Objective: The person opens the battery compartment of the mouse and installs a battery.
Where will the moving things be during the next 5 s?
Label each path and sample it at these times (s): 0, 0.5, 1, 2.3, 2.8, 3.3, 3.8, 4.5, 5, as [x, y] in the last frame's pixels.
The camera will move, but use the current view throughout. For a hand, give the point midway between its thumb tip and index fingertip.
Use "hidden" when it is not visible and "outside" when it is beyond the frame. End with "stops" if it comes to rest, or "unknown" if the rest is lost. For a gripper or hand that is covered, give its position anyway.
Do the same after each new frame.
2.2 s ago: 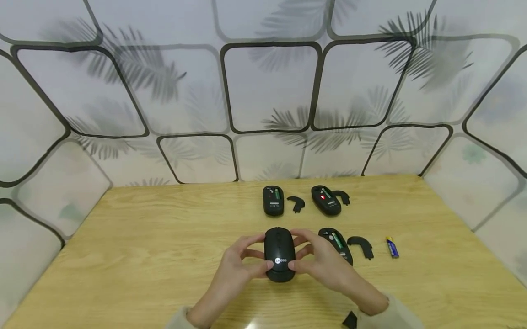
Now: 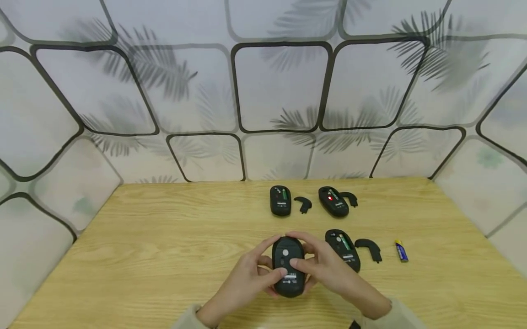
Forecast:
black wireless mouse: [288, 266] [288, 268] [288, 269] [289, 268] [285, 264] [284, 262] [279, 257] stops
black curved battery cover: [291, 245] [292, 248] [292, 248] [291, 240] [293, 225] [308, 222] [313, 222] [310, 232] [311, 240]
left hand: [284, 251] [284, 254] [285, 255] [283, 253] [281, 249] [279, 249] [275, 244] stops
right hand: [286, 246] [286, 248] [286, 249] [289, 239] [295, 226] [310, 219] [316, 221] [311, 231] [309, 238]

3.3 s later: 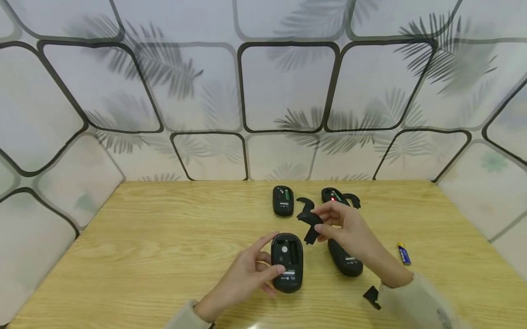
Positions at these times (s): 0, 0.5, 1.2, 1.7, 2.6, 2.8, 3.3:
black curved battery cover: [312, 223] [317, 223] [313, 233] [314, 241] [313, 252] stops
left hand: [282, 249] [278, 244] stops
right hand: [313, 220] [319, 222] [314, 231] [312, 239] [355, 221] [365, 221] [381, 223]

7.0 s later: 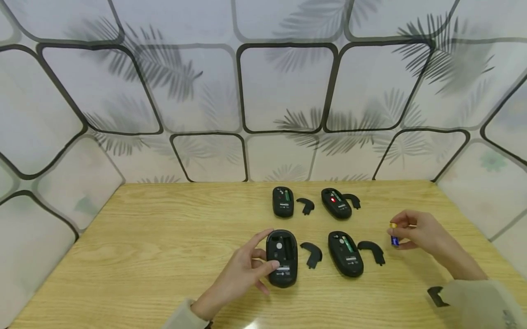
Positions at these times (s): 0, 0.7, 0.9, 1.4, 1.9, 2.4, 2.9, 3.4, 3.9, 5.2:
blue and yellow battery: [394, 235] [375, 224] [370, 224] [353, 224] [335, 226] [316, 230] [302, 235] [292, 243] [288, 247] [289, 252]
right hand: [389, 228] [369, 217] [365, 216] [349, 216] [332, 216] [314, 222] [302, 225] [292, 233] [288, 234] [283, 248]

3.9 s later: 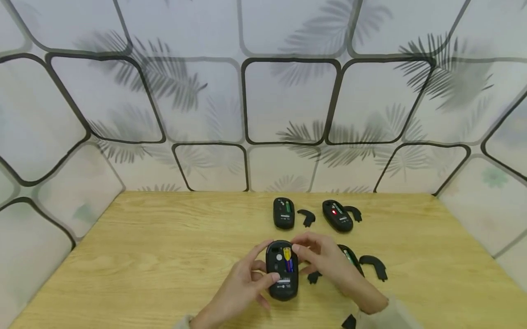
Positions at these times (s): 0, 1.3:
right hand: [289, 246] [284, 260]

